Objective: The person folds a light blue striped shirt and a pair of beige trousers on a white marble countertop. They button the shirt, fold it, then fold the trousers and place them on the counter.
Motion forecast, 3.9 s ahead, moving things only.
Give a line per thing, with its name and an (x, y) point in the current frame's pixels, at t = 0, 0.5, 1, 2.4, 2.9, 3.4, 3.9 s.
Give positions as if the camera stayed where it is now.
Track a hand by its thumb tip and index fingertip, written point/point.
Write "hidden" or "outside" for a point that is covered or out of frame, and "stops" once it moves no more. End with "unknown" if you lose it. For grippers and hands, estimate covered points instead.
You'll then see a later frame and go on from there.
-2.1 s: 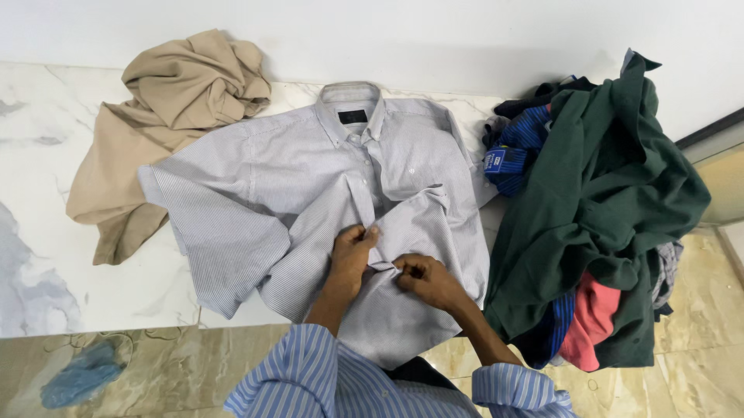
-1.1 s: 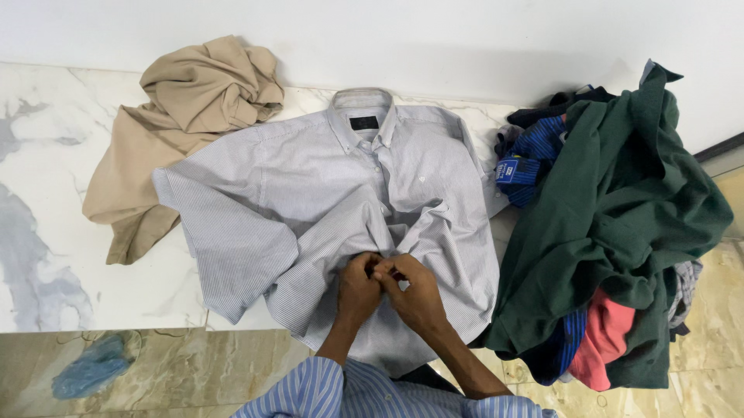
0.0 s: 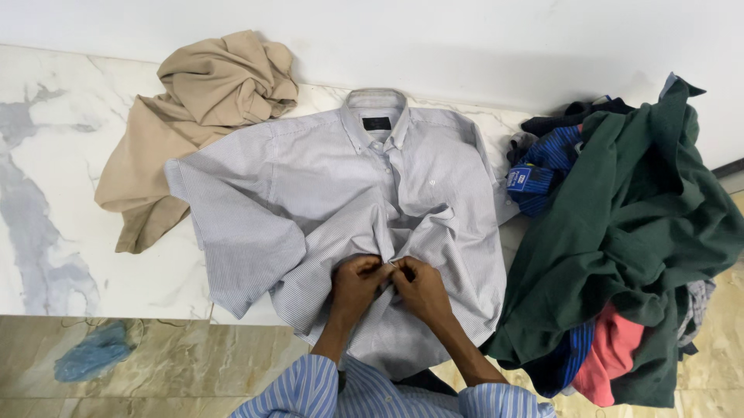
left hand: (389, 267)/(386, 265) (383, 267)/(381, 273) (387, 264)/(382, 273) (382, 265)/(382, 277) (345, 219)/(358, 227) (401, 204)/(408, 205) (438, 239)/(434, 232)
right hand: (395, 270)/(390, 273) (393, 278)/(393, 276) (395, 271)/(396, 270) (395, 270)/(402, 271) (481, 220)/(472, 220) (504, 193)/(495, 198) (467, 214)/(465, 233)

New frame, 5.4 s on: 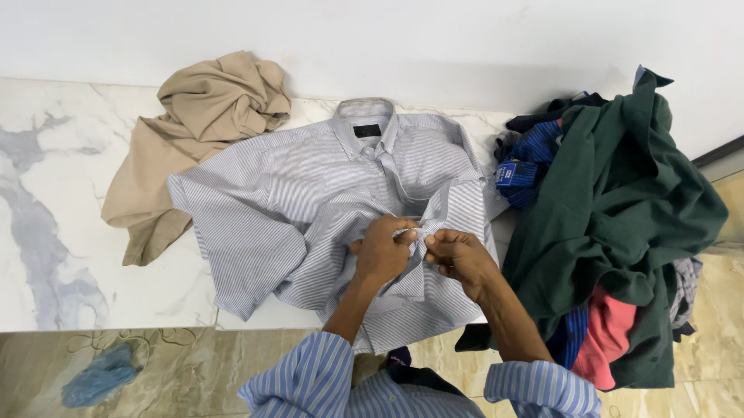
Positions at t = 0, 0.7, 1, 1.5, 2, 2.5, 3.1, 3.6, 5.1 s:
light blue striped shirt: (364, 223) (362, 221) (351, 215) (336, 209) (345, 215) (358, 215) (372, 216) (370, 223) (364, 226)
left hand: (415, 234)/(417, 229) (422, 253)/(400, 206) (350, 239)/(348, 229) (297, 221)/(297, 207) (402, 238)/(401, 221) (475, 217)/(460, 202) (493, 211)/(492, 207) (499, 211)/(492, 212) (397, 221)/(346, 204)
right hand: (430, 240)/(430, 246) (391, 297)/(379, 285) (467, 226)/(470, 215) (447, 243)/(447, 235) (467, 230)/(474, 216) (456, 255)/(458, 238) (497, 223)/(512, 206) (501, 220)/(510, 214) (454, 244)/(460, 214)

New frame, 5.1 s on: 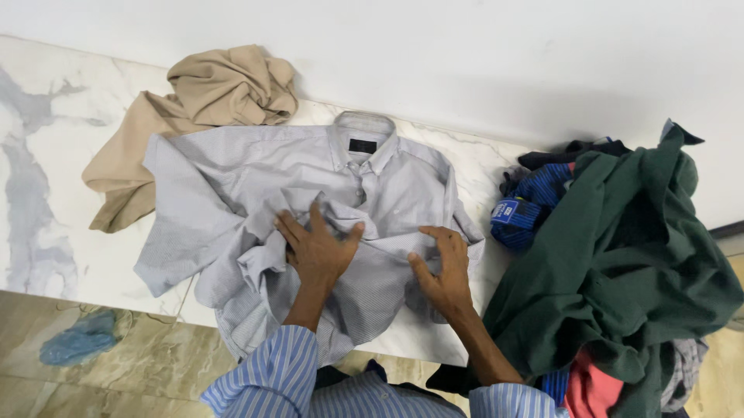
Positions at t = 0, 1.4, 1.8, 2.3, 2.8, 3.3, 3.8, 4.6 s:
light blue striped shirt: (325, 230) (331, 218) (364, 207) (364, 204) (360, 209) (349, 209) stops
left hand: (362, 229)/(314, 206) (322, 218)/(326, 214) (297, 239)/(279, 205) (258, 199)/(256, 199) (242, 180)/(261, 189) (302, 181)/(304, 184) (301, 179)/(312, 189) (322, 214)/(313, 178)
right hand: (411, 260)/(422, 231) (344, 259)/(344, 226) (390, 239)/(395, 203) (386, 232)/(398, 202) (391, 232)/(401, 200) (364, 188)/(365, 173) (331, 238)/(324, 215) (332, 219)/(336, 210)

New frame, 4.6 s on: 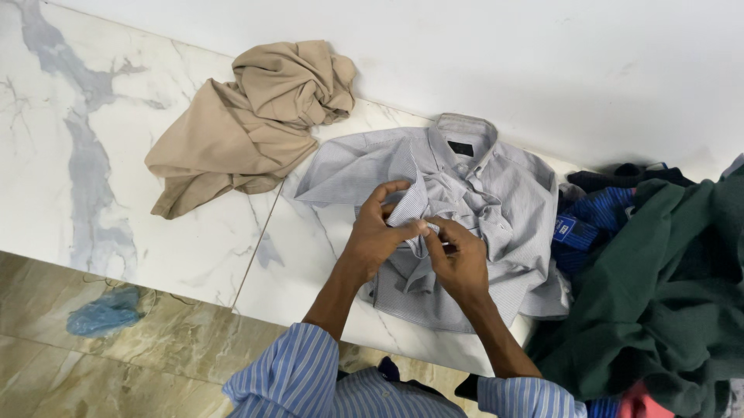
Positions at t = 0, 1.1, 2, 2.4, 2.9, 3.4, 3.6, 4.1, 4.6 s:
light blue striped shirt: (439, 218) (437, 218) (423, 255) (410, 265) (398, 261) (401, 253) stops
left hand: (419, 225)/(407, 188) (353, 215)/(337, 206) (439, 254)/(451, 233) (460, 239)/(462, 210) (446, 235)/(433, 222) (447, 233)/(446, 225) (449, 233)/(444, 223) (463, 238)/(444, 243) (457, 241)/(439, 246)
right hand: (424, 231)/(425, 221) (460, 232)/(472, 226) (424, 309)/(417, 303) (417, 336)/(412, 331) (463, 244)/(459, 241) (450, 239)/(462, 230) (454, 239)/(463, 226) (459, 241)/(459, 234) (453, 245)/(460, 235)

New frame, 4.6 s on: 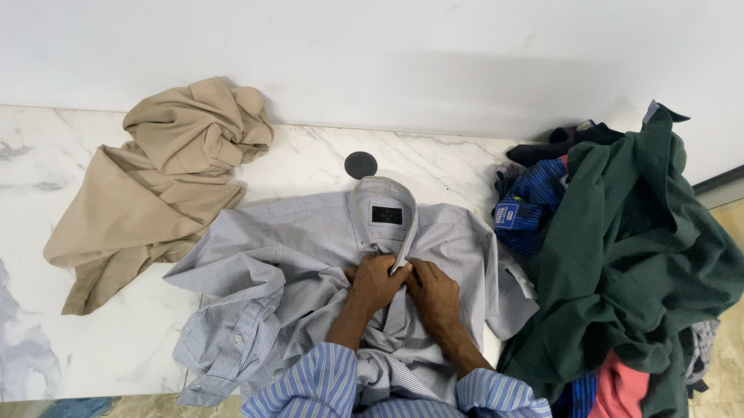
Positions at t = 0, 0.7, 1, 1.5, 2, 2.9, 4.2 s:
light blue striped shirt: (358, 296) (351, 295) (355, 296) (354, 299) (355, 293) (363, 293) (402, 347)
left hand: (409, 268)/(394, 276) (401, 265)/(393, 272) (402, 267)/(395, 274) (398, 274)/(395, 266) (407, 252)/(395, 248) (358, 235)/(360, 232) (378, 268)/(364, 255)
right hand: (406, 274)/(410, 260) (405, 269)/(409, 259) (406, 270)/(411, 263) (410, 266)/(411, 259) (464, 222)/(464, 221) (502, 237)/(486, 229) (516, 267)/(513, 262)

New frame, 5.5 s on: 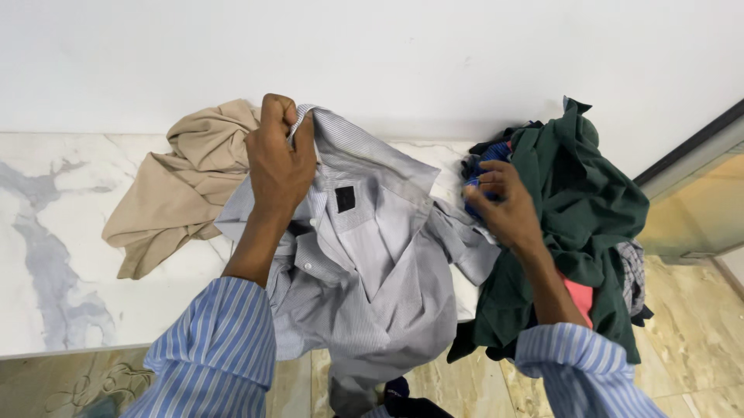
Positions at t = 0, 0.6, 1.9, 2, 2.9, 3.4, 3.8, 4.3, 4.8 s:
light blue striped shirt: (363, 250) (349, 281) (388, 353) (383, 353) (349, 342) (374, 290) (399, 266) (413, 278) (453, 281)
left hand: (306, 114)/(294, 125) (275, 143)/(290, 145) (347, 366)/(369, 364) (335, 359)/(355, 358) (318, 296)/(325, 261) (322, 245)/(320, 224) (333, 206)/(328, 193) (399, 201)/(401, 183) (483, 223)/(467, 209)
right hand: (467, 192)/(485, 168) (414, 230)/(416, 224) (484, 330)/(464, 316) (471, 326)/(449, 307) (363, 319)/(358, 314) (457, 237)/(457, 212) (500, 217)/(514, 191) (501, 208)/(500, 186) (505, 214)/(497, 195)

